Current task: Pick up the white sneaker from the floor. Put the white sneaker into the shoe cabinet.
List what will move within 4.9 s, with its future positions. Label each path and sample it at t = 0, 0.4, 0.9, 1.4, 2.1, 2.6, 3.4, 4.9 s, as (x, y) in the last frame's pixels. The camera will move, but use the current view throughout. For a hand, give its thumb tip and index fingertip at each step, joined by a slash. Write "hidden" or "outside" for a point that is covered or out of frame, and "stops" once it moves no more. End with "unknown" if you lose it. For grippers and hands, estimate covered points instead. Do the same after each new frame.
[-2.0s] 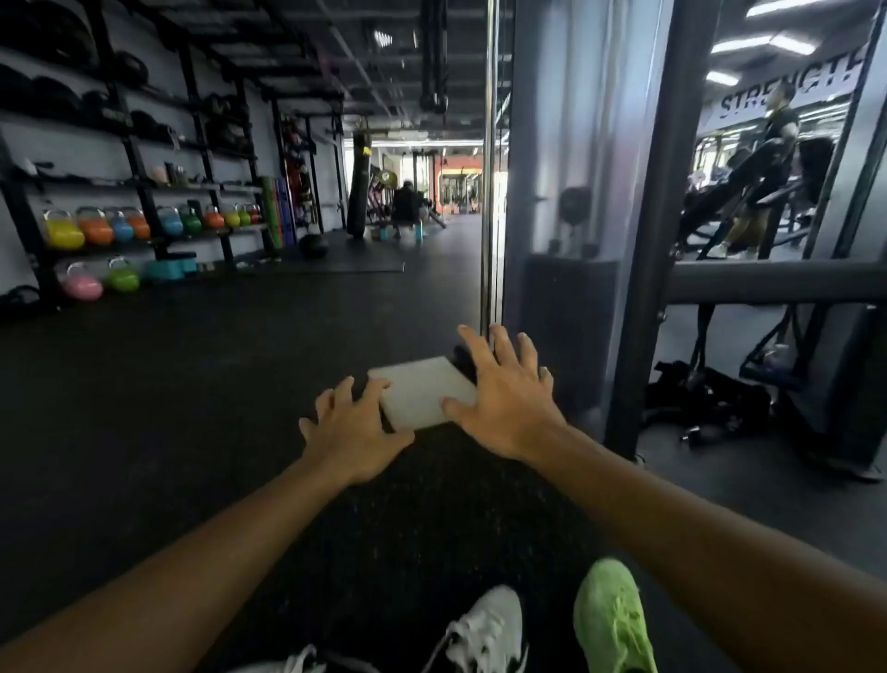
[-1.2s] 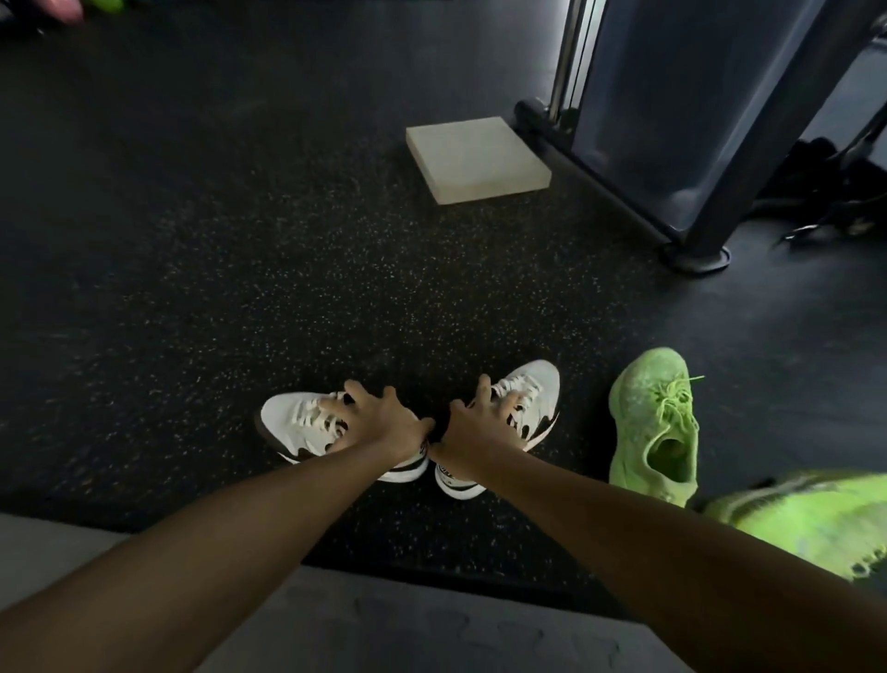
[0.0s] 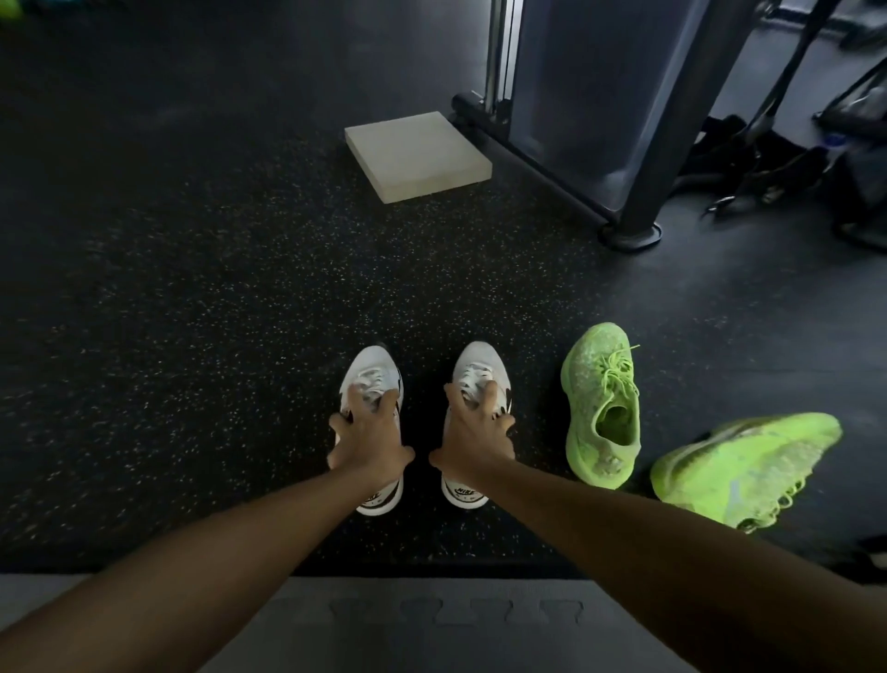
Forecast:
white sneaker with black trim: (475, 423) (475, 425) (479, 127) hidden hidden hidden hidden hidden
left hand: (412, 451)/(396, 392) (405, 451)/(393, 395) (379, 257)/(366, 185) unknown
right hand: (432, 459)/(448, 386) (443, 451)/(451, 389) (450, 273)/(461, 197) unknown

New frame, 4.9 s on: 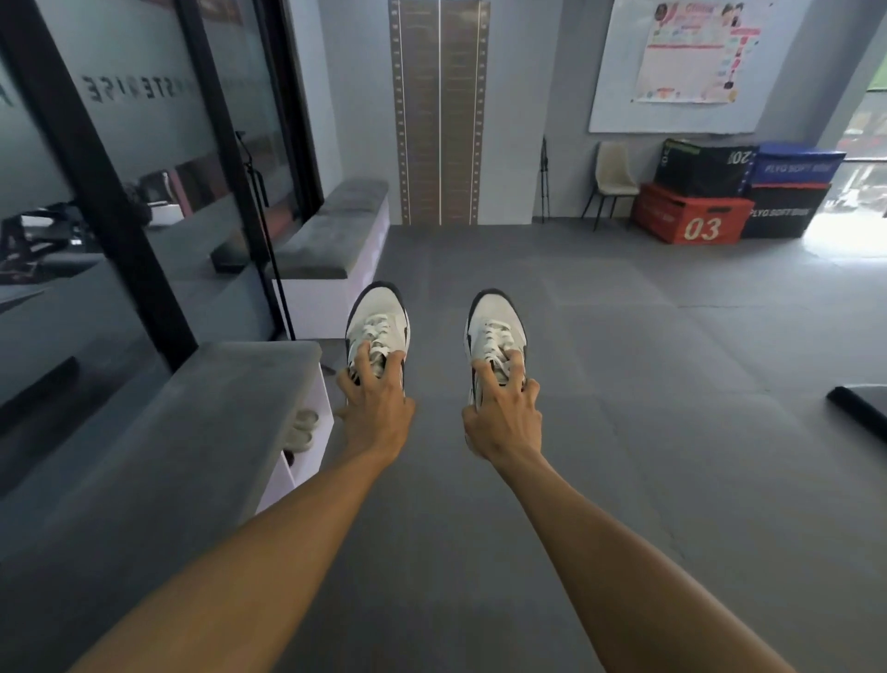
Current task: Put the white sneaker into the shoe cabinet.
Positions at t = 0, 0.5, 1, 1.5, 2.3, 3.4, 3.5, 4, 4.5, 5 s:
white sneaker with black trim: (376, 359) (384, 248) (408, 224) (420, 193) (417, 199) (383, 256) (380, 268) (350, 311) (337, 318) (335, 319)
white sneaker with black trim: (496, 366) (453, 251) (459, 226) (460, 191) (443, 186) (388, 246) (384, 259) (352, 301) (341, 311) (339, 311)
left hand: (400, 397)/(397, 357) (399, 271)/(396, 250) (417, 237)/(416, 225) (428, 205)/(426, 196) (424, 203)/(417, 197) (388, 257)/(379, 257) (385, 269)/(376, 268) (354, 307)/(345, 307) (338, 310)/(332, 312) (335, 310)/(331, 313)
right hand: (474, 401)/(477, 364) (443, 277)/(446, 257) (451, 240)/(452, 228) (455, 205)/(456, 196) (442, 192)/(437, 188) (391, 251)/(382, 250) (387, 263)/(378, 262) (355, 303)/(346, 300) (344, 312)/(333, 309) (340, 311)/(332, 308)

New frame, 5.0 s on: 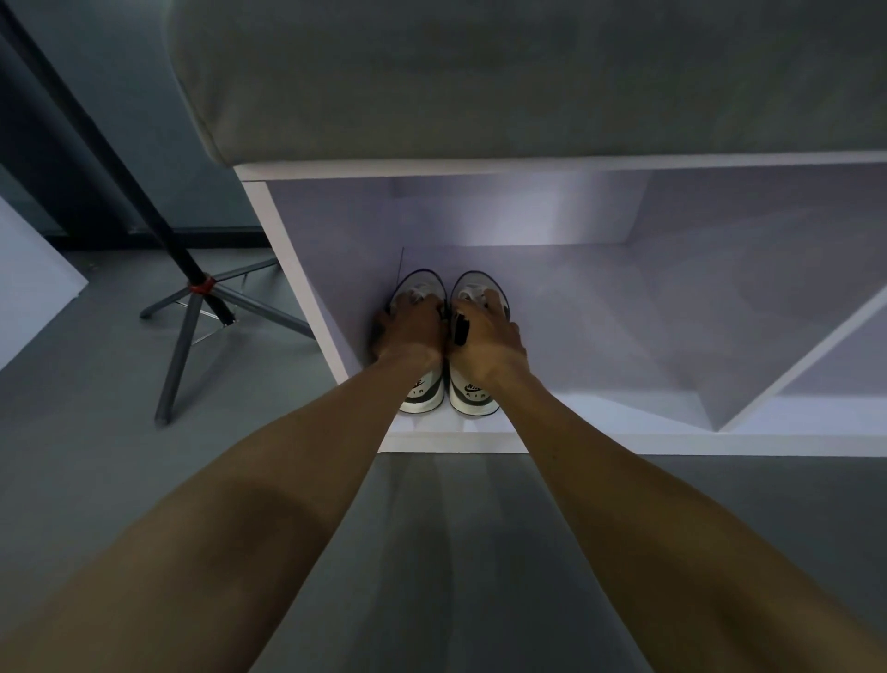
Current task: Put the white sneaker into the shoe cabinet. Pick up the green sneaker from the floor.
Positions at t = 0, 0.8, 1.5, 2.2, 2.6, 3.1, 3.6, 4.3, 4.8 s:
white sneaker with black trim: (417, 340) (402, 317) hidden hidden hidden hidden hidden hidden hidden
white sneaker with black trim: (478, 341) (472, 318) hidden hidden hidden hidden hidden hidden hidden
left hand: (441, 321)/(440, 313) (424, 420)/(414, 370) unknown
right hand: (445, 342)/(454, 303) (466, 432)/(475, 369) unknown

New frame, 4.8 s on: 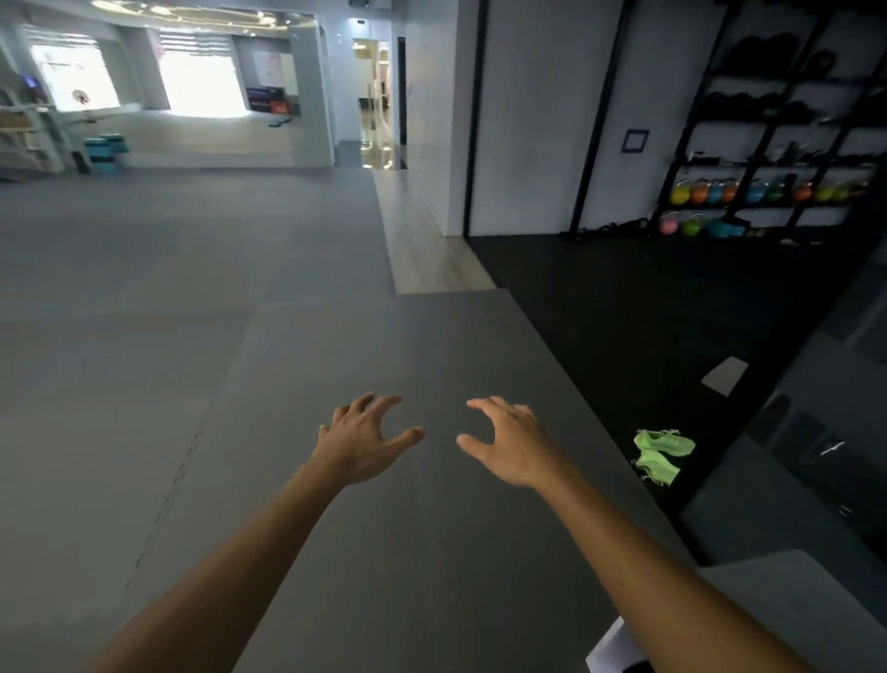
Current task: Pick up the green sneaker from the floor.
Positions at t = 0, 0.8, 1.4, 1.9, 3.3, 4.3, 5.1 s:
left hand: (425, 421)/(402, 390) (572, 279)/(569, 267) (680, 284)/(689, 281) (719, 304)/(728, 300) (646, 442)/(658, 438) stops
right hand: (462, 425)/(472, 390) (589, 288)/(605, 275) (688, 296)/(716, 294) (725, 303)/(750, 302) (654, 449)/(681, 467) (653, 458)/(673, 451) (649, 453)/(667, 450)

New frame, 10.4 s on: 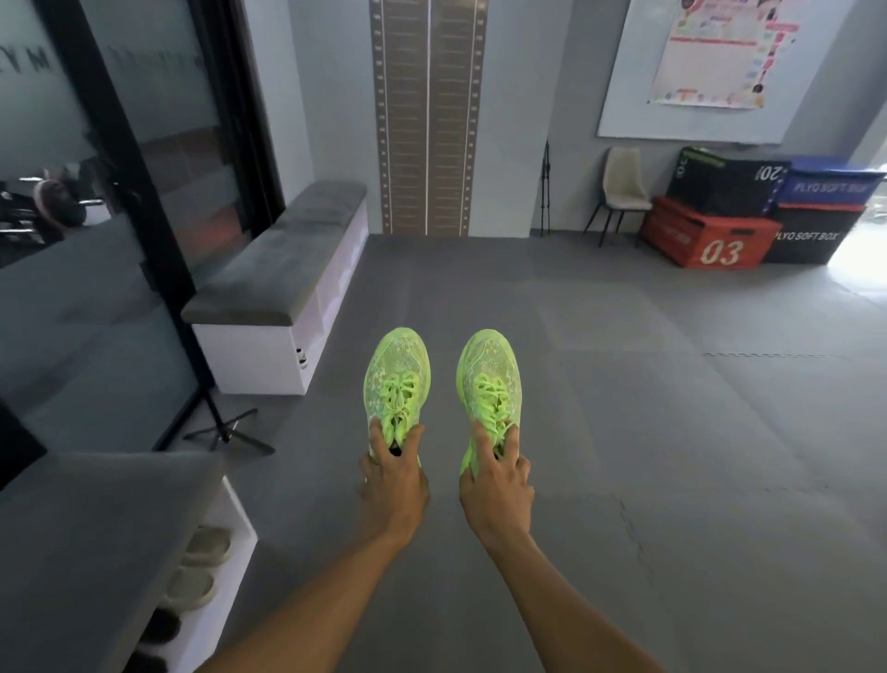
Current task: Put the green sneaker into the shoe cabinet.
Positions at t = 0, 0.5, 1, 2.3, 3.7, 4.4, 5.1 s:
neon green sneaker: (396, 415) (433, 282) (432, 234) (376, 208) (339, 293) (299, 341) (289, 346)
neon green sneaker: (489, 415) (492, 282) (475, 234) (404, 193) (345, 282) (308, 329) (298, 333)
left hand: (413, 463)/(417, 417) (444, 313)/(445, 289) (440, 254)/(440, 237) (388, 217)/(381, 209) (346, 287)/(335, 292) (307, 337)/(295, 338) (297, 343)/(287, 343)
right hand: (470, 463)/(478, 412) (481, 310)/(485, 282) (468, 255)/(469, 233) (404, 203)/(400, 193) (350, 283)/(339, 286) (306, 329)/(300, 328) (296, 333)/(292, 332)

